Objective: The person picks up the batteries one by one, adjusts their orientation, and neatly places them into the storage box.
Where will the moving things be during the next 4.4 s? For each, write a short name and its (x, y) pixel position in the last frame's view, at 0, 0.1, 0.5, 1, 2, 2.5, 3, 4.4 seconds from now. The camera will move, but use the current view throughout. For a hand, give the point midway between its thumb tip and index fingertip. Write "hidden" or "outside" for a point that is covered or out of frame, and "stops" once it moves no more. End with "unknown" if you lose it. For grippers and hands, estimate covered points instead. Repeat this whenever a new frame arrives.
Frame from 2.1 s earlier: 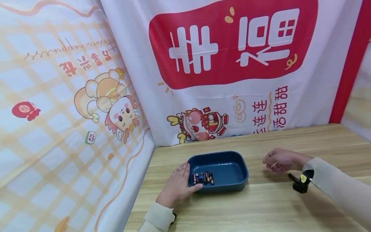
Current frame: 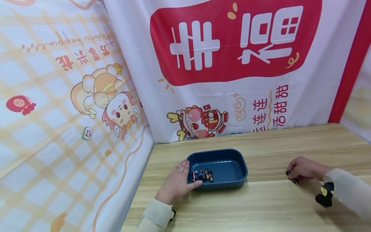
black cylindrical battery: (292, 177) (292, 177) (289, 171) (281, 163) (256, 158) (242, 157) (233, 161) (220, 171)
right hand: (285, 175) (285, 175) (282, 169) (274, 161) (250, 156) (237, 155) (227, 157) (215, 168)

